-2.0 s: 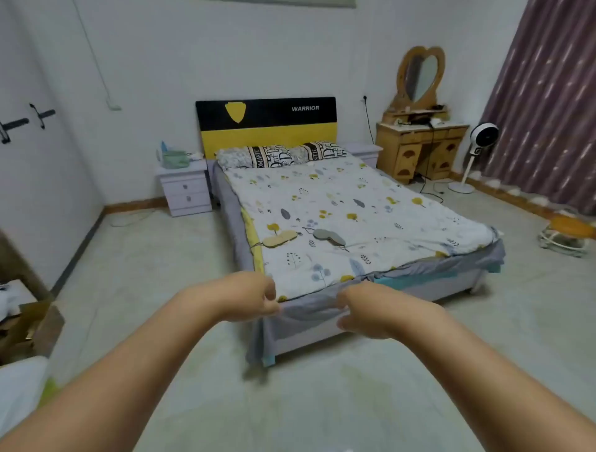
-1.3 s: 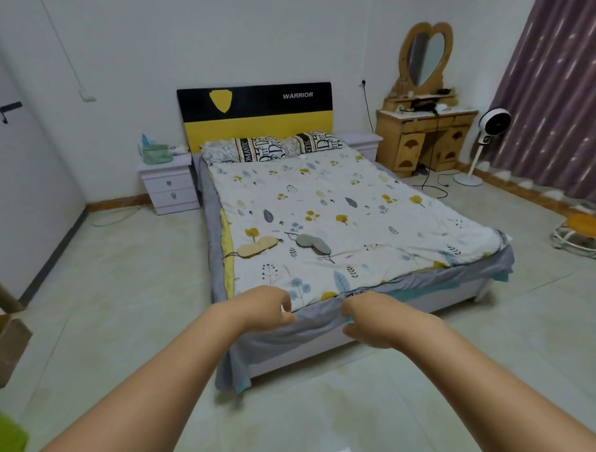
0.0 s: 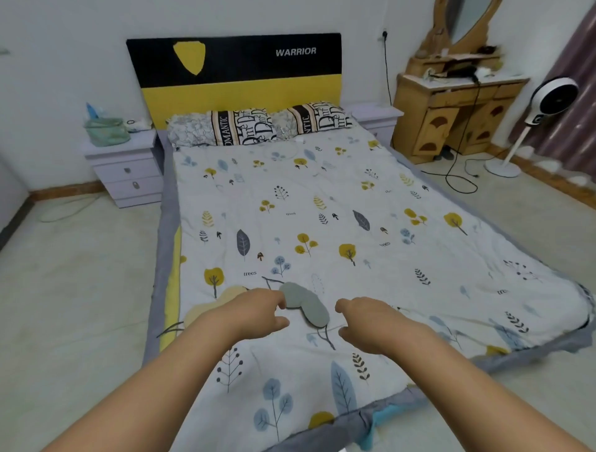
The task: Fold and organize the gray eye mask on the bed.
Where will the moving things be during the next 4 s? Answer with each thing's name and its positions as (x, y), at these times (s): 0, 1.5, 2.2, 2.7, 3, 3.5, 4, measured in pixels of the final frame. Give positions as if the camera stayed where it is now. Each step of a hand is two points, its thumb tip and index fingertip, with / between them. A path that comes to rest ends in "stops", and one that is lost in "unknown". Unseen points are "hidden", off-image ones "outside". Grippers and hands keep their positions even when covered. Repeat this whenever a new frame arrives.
gray and pink eye mask: (305, 302) (308, 302) (316, 303) (319, 299) (305, 296) (303, 303) (303, 307)
left hand: (288, 317)/(284, 302) (299, 293)/(300, 288) (305, 298)/(300, 294) (298, 295)/(296, 290) (297, 283)/(298, 294) (290, 298)/(296, 293) (300, 306)/(298, 292)
right hand: (343, 321)/(338, 307) (323, 303)/(322, 301) (332, 292)/(338, 292) (342, 295)/(342, 295) (301, 297)/(299, 291) (316, 292)/(315, 296) (305, 302)/(310, 287)

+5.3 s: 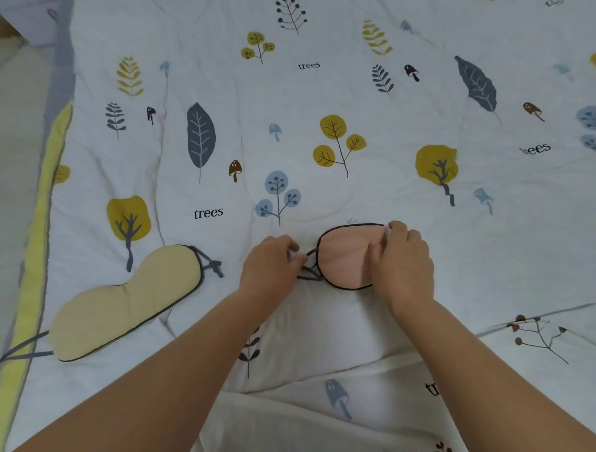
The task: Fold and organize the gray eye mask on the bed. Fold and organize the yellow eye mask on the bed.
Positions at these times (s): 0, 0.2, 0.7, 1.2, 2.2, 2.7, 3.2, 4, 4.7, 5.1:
gray and pink eye mask: (352, 256) (348, 257) (360, 252) (360, 252) (360, 252) (360, 252) (360, 252) (360, 252) (360, 252) (359, 267)
yellow and green eye mask: (128, 304) (128, 304) (128, 304) (143, 294) (202, 314) (163, 317) (181, 326) (192, 325) (291, 278) (355, 253)
left hand: (303, 250)/(296, 244) (297, 256)/(295, 253) (196, 291)/(203, 286) (93, 315)/(97, 297) (139, 321)/(142, 305) (145, 315)/(145, 335) (151, 315)/(150, 283) (174, 312)/(165, 304) (275, 259)/(269, 254) (334, 238)/(328, 231)
right hand: (379, 242)/(391, 226) (367, 252)/(375, 231) (246, 282)/(245, 279) (188, 266)/(180, 247) (238, 286)/(244, 279) (152, 338)/(136, 324) (190, 306)/(201, 278) (197, 308)/(217, 281) (308, 264)/(316, 263) (373, 239)/(380, 233)

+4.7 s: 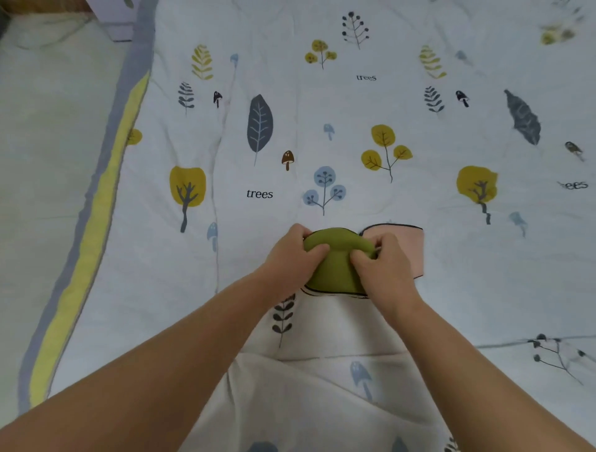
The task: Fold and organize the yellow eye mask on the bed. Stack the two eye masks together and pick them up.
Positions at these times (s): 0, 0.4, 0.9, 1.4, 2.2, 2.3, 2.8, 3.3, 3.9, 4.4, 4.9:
gray and pink eye mask: (402, 244) (397, 262) (390, 283) (387, 279) hidden hidden hidden hidden hidden hidden hidden
yellow and green eye mask: (336, 261) (399, 248) (396, 249) (398, 233) hidden hidden hidden hidden hidden hidden hidden
left hand: (325, 241)/(317, 237) (378, 232)/(371, 227) (376, 238)/(364, 225) (374, 217)/(364, 212) unknown
right hand: (354, 251)/(363, 250) (414, 240)/(422, 235) (398, 233)/(408, 236) (401, 213)/(413, 224) unknown

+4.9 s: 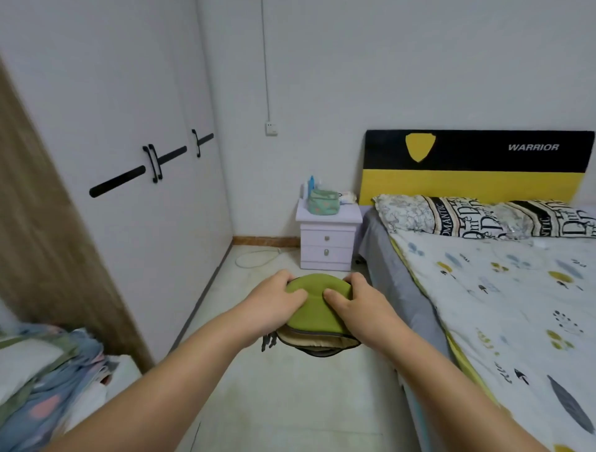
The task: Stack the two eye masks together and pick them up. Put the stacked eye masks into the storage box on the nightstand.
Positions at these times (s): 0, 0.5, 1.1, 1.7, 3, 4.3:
gray and pink eye mask: (319, 351) (332, 256) (330, 210) (327, 188) (330, 174) hidden
yellow and green eye mask: (317, 308) (330, 231) (328, 195) (327, 178) (329, 168) (323, 208)
left hand: (304, 286)/(304, 285) (322, 217)/(323, 217) (323, 184)/(323, 186) (322, 170)/(325, 171) (326, 165)/(329, 165) (321, 205)/(321, 207)
right hand: (324, 284)/(336, 280) (335, 215)/(343, 218) (332, 183)/(338, 185) (330, 169)/(335, 173) (331, 163)/(334, 166) (325, 205)/(327, 207)

